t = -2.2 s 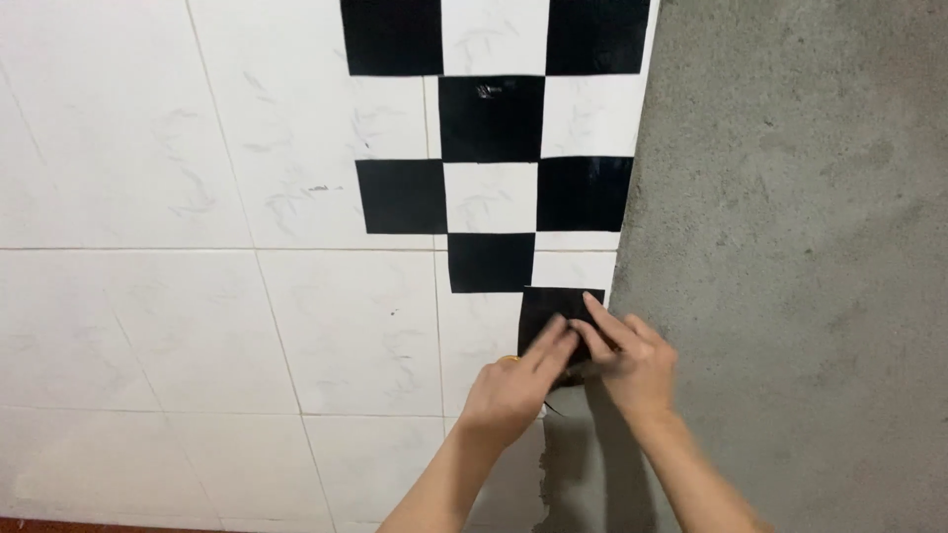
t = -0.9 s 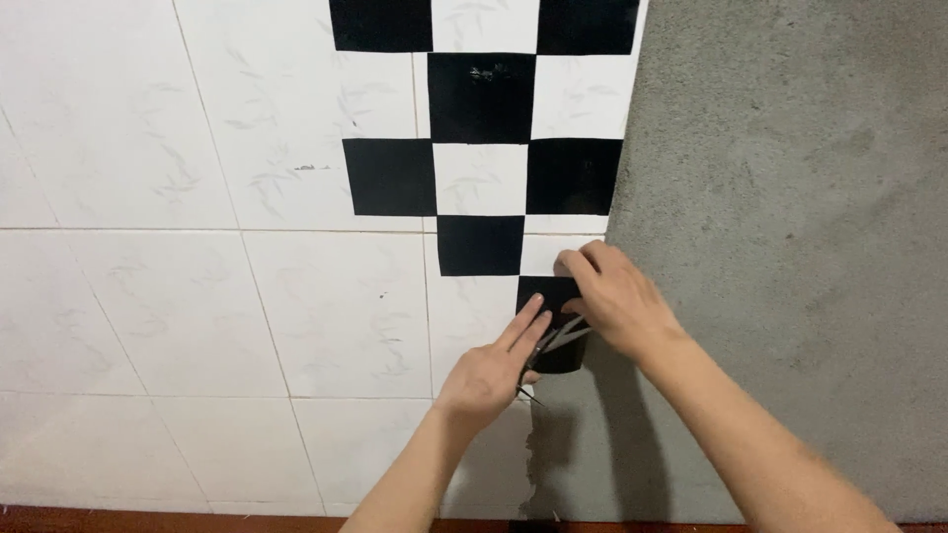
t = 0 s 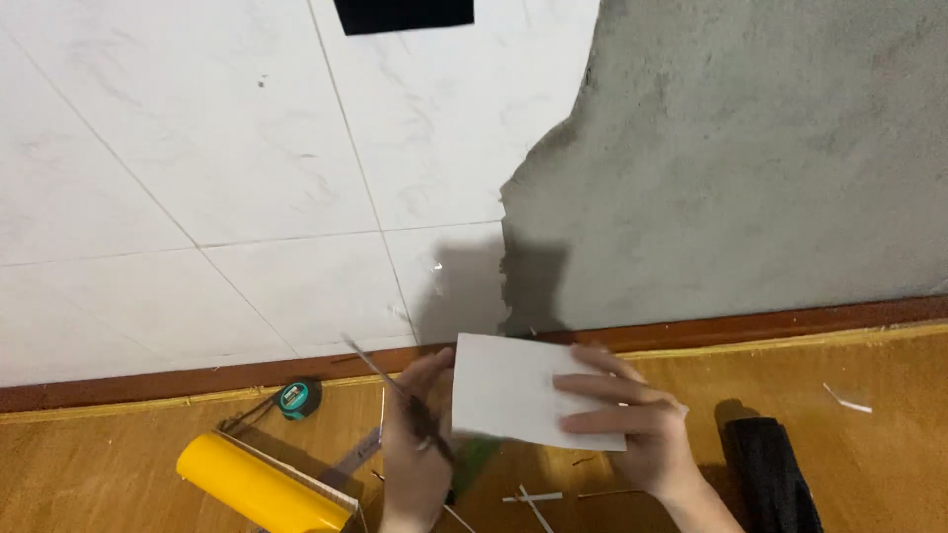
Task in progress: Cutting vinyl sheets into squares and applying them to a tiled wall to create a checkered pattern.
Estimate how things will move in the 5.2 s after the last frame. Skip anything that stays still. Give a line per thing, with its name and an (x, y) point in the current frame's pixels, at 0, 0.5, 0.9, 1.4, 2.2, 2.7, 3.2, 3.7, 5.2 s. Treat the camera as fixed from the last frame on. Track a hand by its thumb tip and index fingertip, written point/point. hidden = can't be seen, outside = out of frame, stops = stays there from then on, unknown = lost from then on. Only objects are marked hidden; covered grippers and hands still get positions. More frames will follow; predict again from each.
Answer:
scissors: (415, 410) (433, 423) (523, 477) (530, 466) (524, 461) (522, 461) (521, 464) (523, 463) (512, 462)
black vinyl piece with white backing: (533, 391) (528, 392) (560, 362) (548, 378) (545, 376) (546, 376) (543, 376) (541, 386) (547, 401)
left hand: (449, 409)/(440, 369) (483, 423)/(459, 383) (548, 519)/(551, 464) (558, 499)/(558, 450) (554, 491)/(559, 446) (554, 495)/(557, 441) (550, 493)/(554, 445) (557, 494)/(550, 450) (550, 479)/(535, 445)
right hand: (573, 435)/(572, 435) (599, 437)/(563, 366) (581, 401)/(594, 342) (570, 420)/(580, 364) (567, 420)/(578, 364) (567, 418)/(581, 363) (564, 417)/(579, 362) (563, 425)/(574, 369) (545, 440)/(547, 383)

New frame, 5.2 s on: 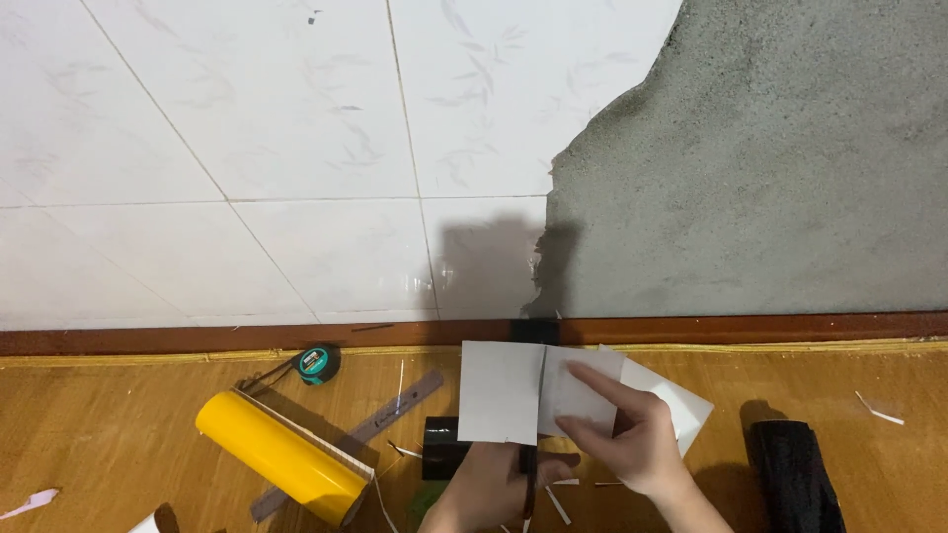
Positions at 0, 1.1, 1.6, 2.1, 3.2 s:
scissors: (530, 449) (525, 430) (500, 441) (482, 449) (488, 430)
black vinyl piece with white backing: (570, 389) (568, 400) (630, 362) (612, 389) (563, 405)
white-backed vinyl offcut: (499, 392) (486, 401) (430, 424) stops
left hand: (572, 470)/(554, 433) (555, 454)/(544, 430) unknown
right hand: (566, 429)/(572, 370) (560, 440)/(553, 382) (640, 383)/(683, 327) (623, 417)/(604, 417) (555, 435)/(550, 384)

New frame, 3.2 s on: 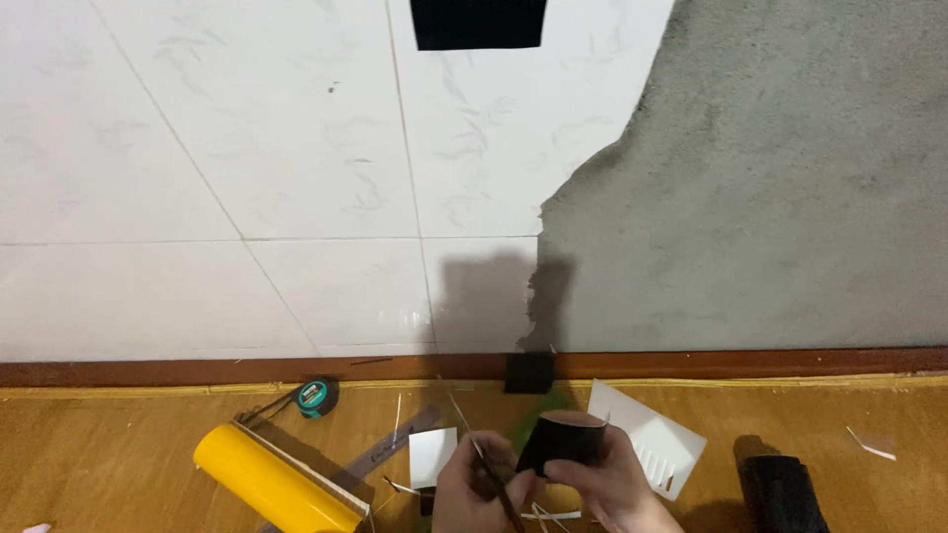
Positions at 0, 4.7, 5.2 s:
scissors: (489, 471) outside outside
black vinyl piece with white backing: (561, 444) (616, 503) (616, 503)
left hand: (524, 481)/(507, 453) outside (510, 103)/outside
right hand: (554, 474)/(548, 422) (675, 322)/(669, 296) (669, 21)/outside

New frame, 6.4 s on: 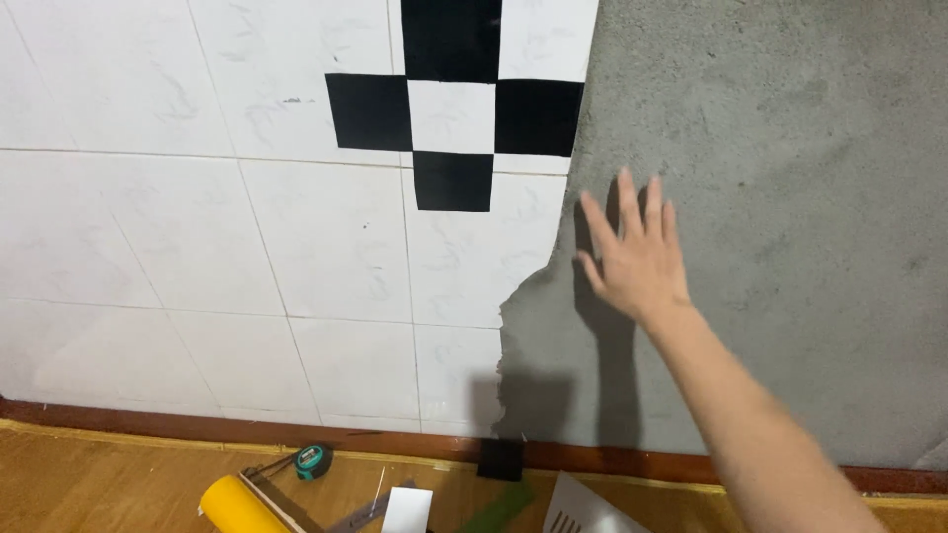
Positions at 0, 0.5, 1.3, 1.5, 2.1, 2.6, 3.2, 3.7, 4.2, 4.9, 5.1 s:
black vinyl piece with white backing: outside outside outside outside outside outside (481, 488) (483, 519) (489, 508) (498, 493) (498, 492)
left hand: (509, 297)/(511, 253) (588, 206)/(570, 132) (535, 206)/(528, 121) (528, 216)/(524, 142) (527, 300)/(526, 246) outside outside/(496, 525) (495, 523)/(495, 509) (503, 514)/(505, 504) (516, 505)/(521, 506) (516, 507)/(523, 511)
right hand: (583, 254)/(584, 193) (554, 213)/(577, 130) (544, 202)/(552, 130) (550, 213)/(555, 155) (542, 277)/(550, 215) outside (516, 511)/(509, 493) (510, 503)/(516, 470) (521, 510)/(535, 455) (537, 517)/(543, 454) (543, 521)/(546, 471)

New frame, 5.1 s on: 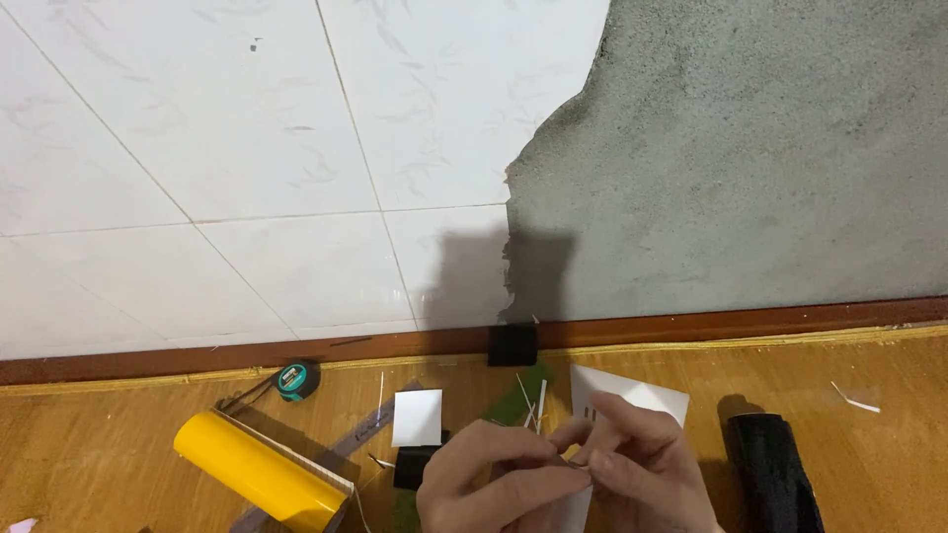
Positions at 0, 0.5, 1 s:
black vinyl piece with white backing: (570, 500) (563, 498) (544, 475)
left hand: (575, 474)/(588, 482) (574, 496)/(578, 502) (573, 510)/(580, 508)
right hand: (599, 463)/(599, 403) (591, 482)/(603, 407) (605, 493)/(617, 403)

